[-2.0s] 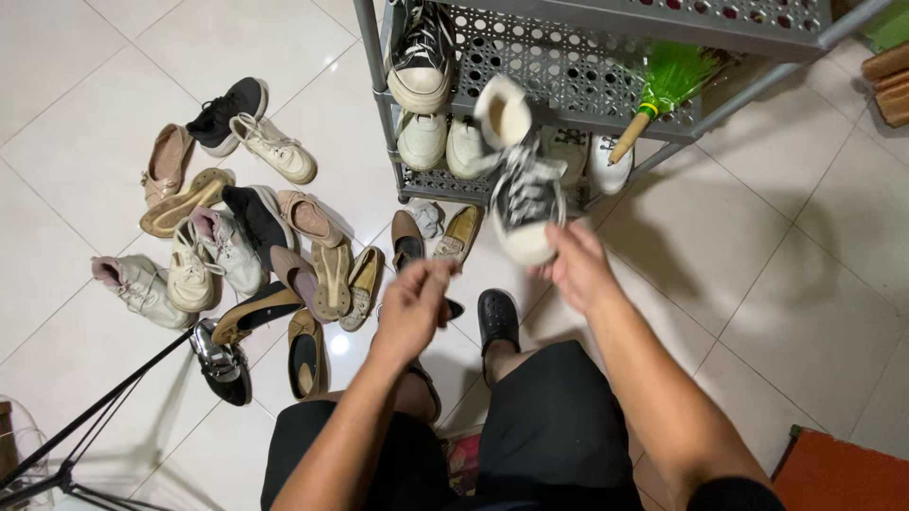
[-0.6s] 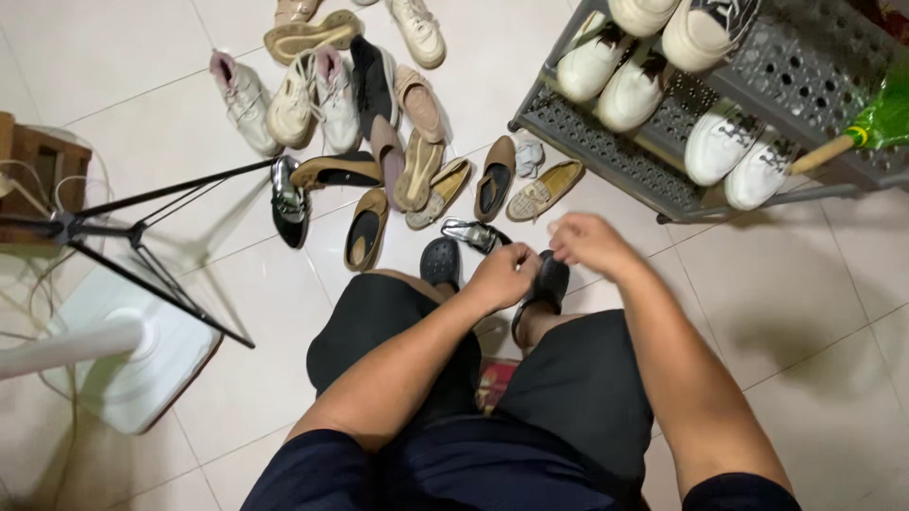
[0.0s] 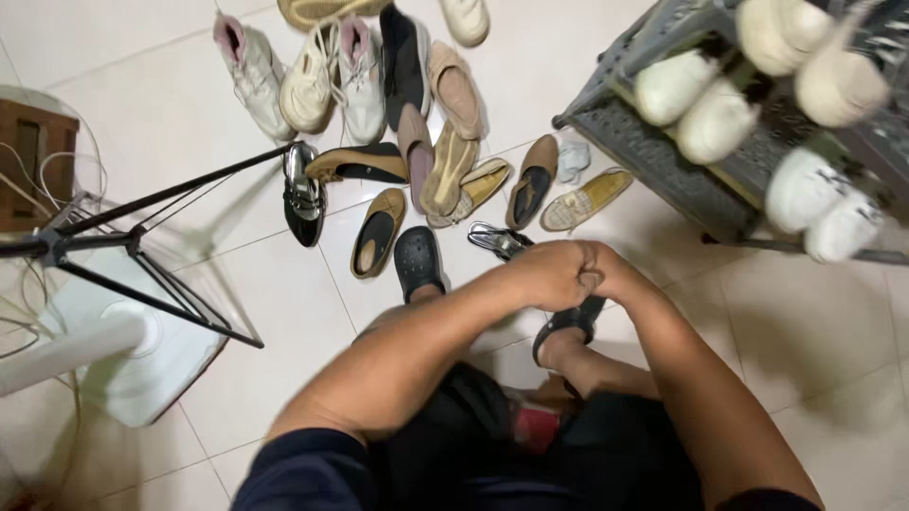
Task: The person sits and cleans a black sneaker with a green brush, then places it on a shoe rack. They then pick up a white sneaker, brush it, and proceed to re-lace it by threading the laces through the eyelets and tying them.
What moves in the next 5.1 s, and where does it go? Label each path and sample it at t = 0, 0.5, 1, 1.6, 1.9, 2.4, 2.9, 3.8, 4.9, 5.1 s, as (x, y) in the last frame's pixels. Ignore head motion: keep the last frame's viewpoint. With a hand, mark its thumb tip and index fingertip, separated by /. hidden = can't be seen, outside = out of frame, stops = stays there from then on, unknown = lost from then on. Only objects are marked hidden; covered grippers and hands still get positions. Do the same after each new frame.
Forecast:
cream platform sneaker: (464, 17) (464, 17) (482, 46) (500, 60) (477, 89) (607, 261) outside (698, 469) (595, 324) (638, 361)
green brush with wooden handle: (879, 127) (879, 127) (879, 127) (879, 127) (879, 127) (879, 127) (879, 127) (879, 127) (655, 257) (595, 302)
left hand: (596, 283)/(584, 278) (468, 170)/(462, 151) (443, 212)/(440, 179) (443, 200)/(441, 164) (438, 180)/(430, 152) (471, 171)/(533, 200) (588, 502)/(609, 450) (618, 419)/(631, 433) (571, 318)/(585, 312) (574, 337)/(610, 327)
right hand: (562, 278)/(556, 263) (487, 182)/(492, 194) (476, 84)/(518, 45) (502, 95)/(518, 86) (516, 162)/(522, 138) (662, 317)/(674, 237) (782, 467)/(772, 409) (717, 446)/(744, 419) (708, 383)/(701, 368) (670, 438)/(658, 436)

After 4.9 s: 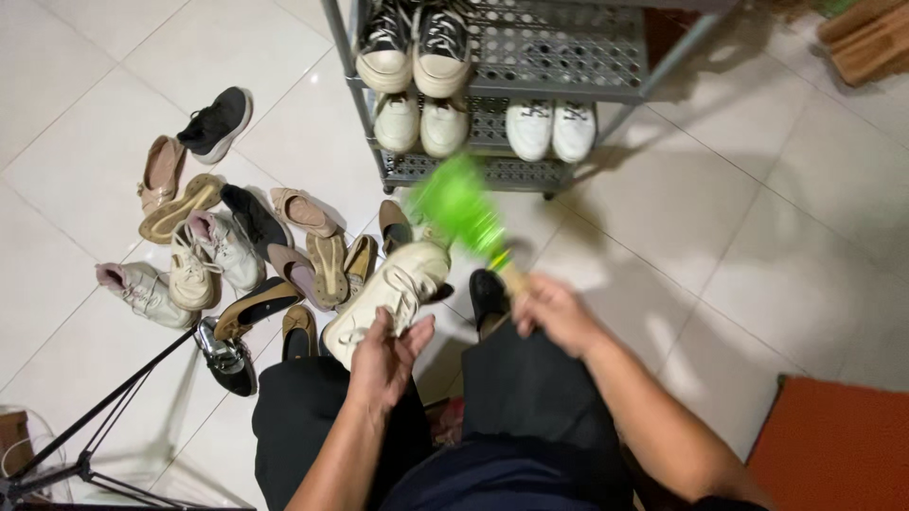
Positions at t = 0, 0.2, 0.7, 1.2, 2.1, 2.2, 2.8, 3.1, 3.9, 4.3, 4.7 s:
cream platform sneaker: (389, 301) (407, 303) (436, 320) (422, 338) (397, 318) (401, 309) (419, 311) (408, 313) (381, 236) (359, 232) (340, 242)
green brush with wooden handle: (480, 234) (447, 292) (440, 328) (505, 313) (473, 325) (447, 346) (429, 393) (574, 223) (476, 316) (458, 369) (627, 164)
left hand: (379, 308)/(404, 300) (355, 316)/(402, 296) (410, 343)/(423, 336) (400, 339)/(425, 332) (421, 345)/(423, 347) (436, 364)/(432, 351) (441, 364)/(442, 350) (425, 346)/(434, 357) (327, 305)/(351, 292) (311, 310)/(329, 292) (287, 320)/(313, 300)
right hand: (519, 298)/(509, 291) (498, 355)/(495, 359) (495, 375)/(484, 357) (477, 353)/(484, 319) (457, 381)/(458, 350) (439, 410)/(432, 393) (428, 436)/(418, 403) (534, 271)/(542, 251) (460, 375)/(440, 344) (440, 421)/(420, 401) (543, 303)/(531, 244)

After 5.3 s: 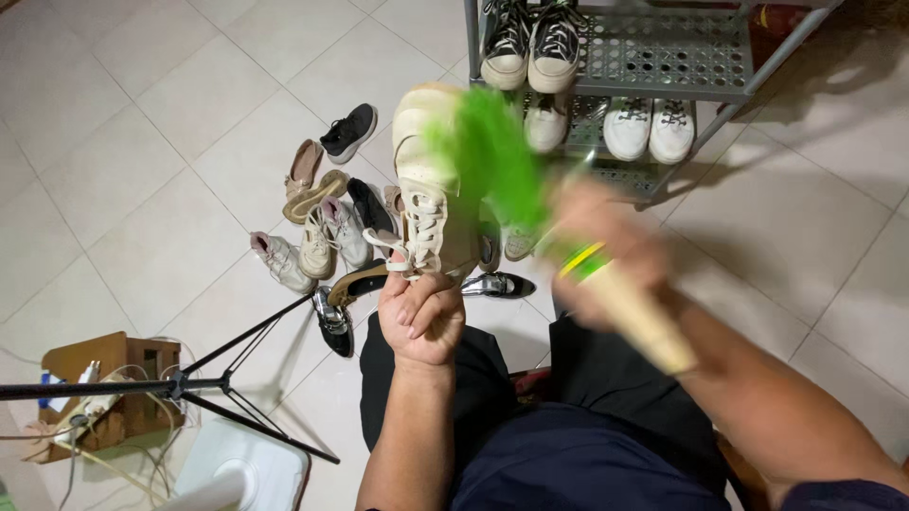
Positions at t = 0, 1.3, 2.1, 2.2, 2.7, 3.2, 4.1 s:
cream platform sneaker: (438, 177) (413, 238) (425, 270) (428, 271) (439, 288) (474, 275) (435, 242)
green brush with wooden handle: (557, 227) (462, 215) (470, 219) (508, 213) (452, 279) (509, 255) (498, 315)
left hand: (396, 245)/(419, 224) (398, 259)/(424, 237) (461, 294)/(460, 287) (455, 297)/(453, 279) (464, 322)/(466, 307) (457, 328)/(460, 319) (401, 263)/(419, 256)
right hand: (542, 287)/(536, 256) (485, 208)/(492, 203) (503, 231)/(508, 207) (516, 219)/(522, 194) (492, 269)/(483, 243) (527, 269)/(522, 253) (513, 324)/(508, 300)

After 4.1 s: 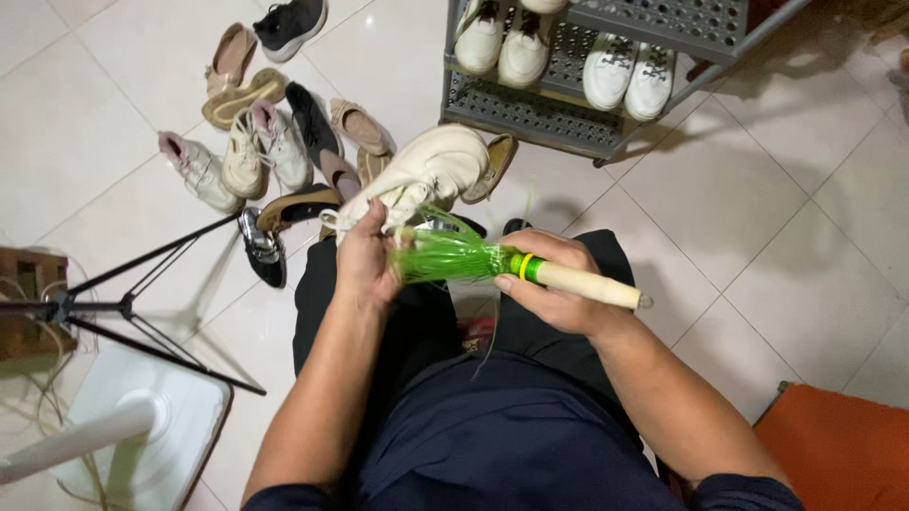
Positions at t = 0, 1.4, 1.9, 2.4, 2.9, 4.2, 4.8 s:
cream platform sneaker: (415, 179) (432, 189) (450, 218) (447, 240) (461, 218) (479, 254) (442, 270)
green brush with wooden handle: (504, 264) (543, 233) (605, 126) (562, 68) stops
left hand: (375, 198)/(394, 192) (372, 217)/(402, 204) (407, 228)/(428, 225) (415, 245)/(437, 254) (418, 231)/(445, 238) (427, 299)/(442, 287) (394, 294)/(430, 287)
right hand: (505, 275)/(501, 249) (529, 265)/(528, 242) (604, 157)/(598, 133) (565, 88)/(560, 70) (522, 165)/(509, 164) (535, 222)/(521, 211) (485, 227)/(470, 214)

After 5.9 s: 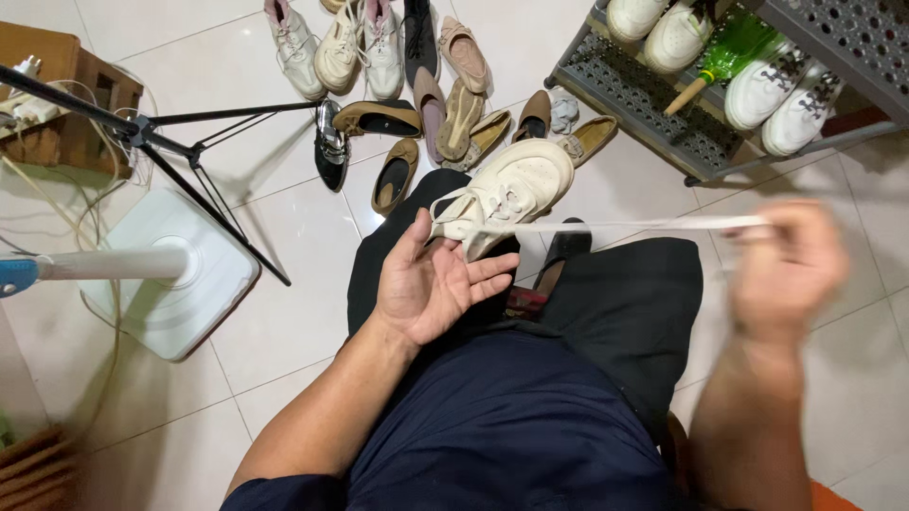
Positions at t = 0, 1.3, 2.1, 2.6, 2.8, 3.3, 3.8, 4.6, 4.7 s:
cream platform sneaker: (504, 196) (511, 186) (527, 193) (518, 139) (531, 151) (542, 190) (545, 199) (521, 193) (521, 197)
left hand: (419, 209)/(492, 212) (441, 208)/(503, 202) (476, 206)/(523, 202) (467, 168)/(516, 156) (483, 184)/(531, 173) (502, 209)/(548, 212) (505, 209)/(550, 207) (477, 216)/(523, 204) (470, 216)/(518, 206)
right hand: (758, 216)/(747, 227) (733, 233)/(724, 208) (538, 291)/(534, 287) (808, 222)/(822, 197) (586, 233)/(598, 209) (541, 241)/(537, 239) (734, 55)/(728, 22) (536, 235)/(535, 232) (537, 244)/(533, 239)

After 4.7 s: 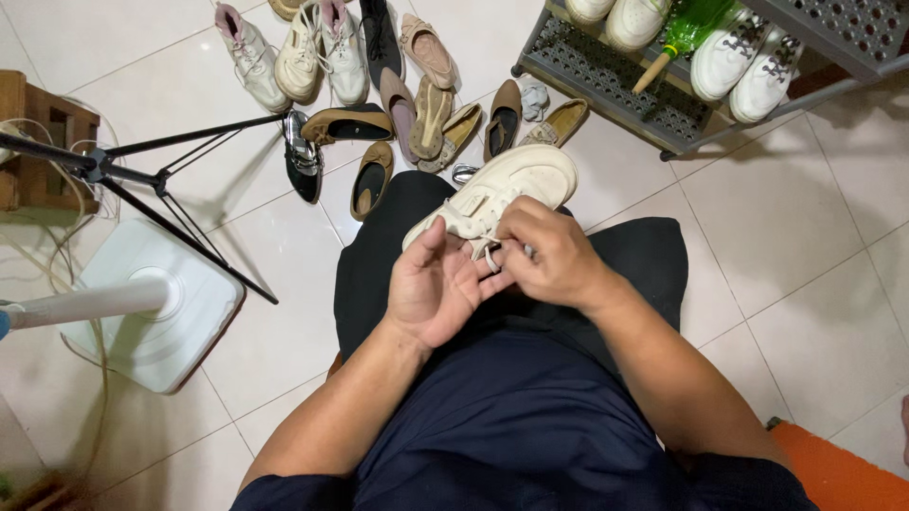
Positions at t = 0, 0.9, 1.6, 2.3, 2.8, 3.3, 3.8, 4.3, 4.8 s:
cream platform sneaker: (490, 196) (499, 182) (487, 147) (453, 140) (350, 168) (221, 277) (182, 295) (212, 264) (230, 266)
left hand: (441, 219)/(488, 205) (466, 201)/(501, 200) (446, 162)/(482, 155) (415, 163)/(451, 152) (320, 196)/(352, 173) (199, 328)/(229, 287) (161, 346)/(191, 301) (204, 316)/(229, 272) (261, 297)/(287, 281)
right hand: (510, 241)/(505, 237) (504, 243)/(502, 221) (512, 282)/(489, 283) (529, 290)/(505, 282) (477, 303)/(450, 299) (419, 336)/(402, 346) (451, 242)/(445, 230) (257, 306)/(244, 299) (277, 293)/(274, 281)

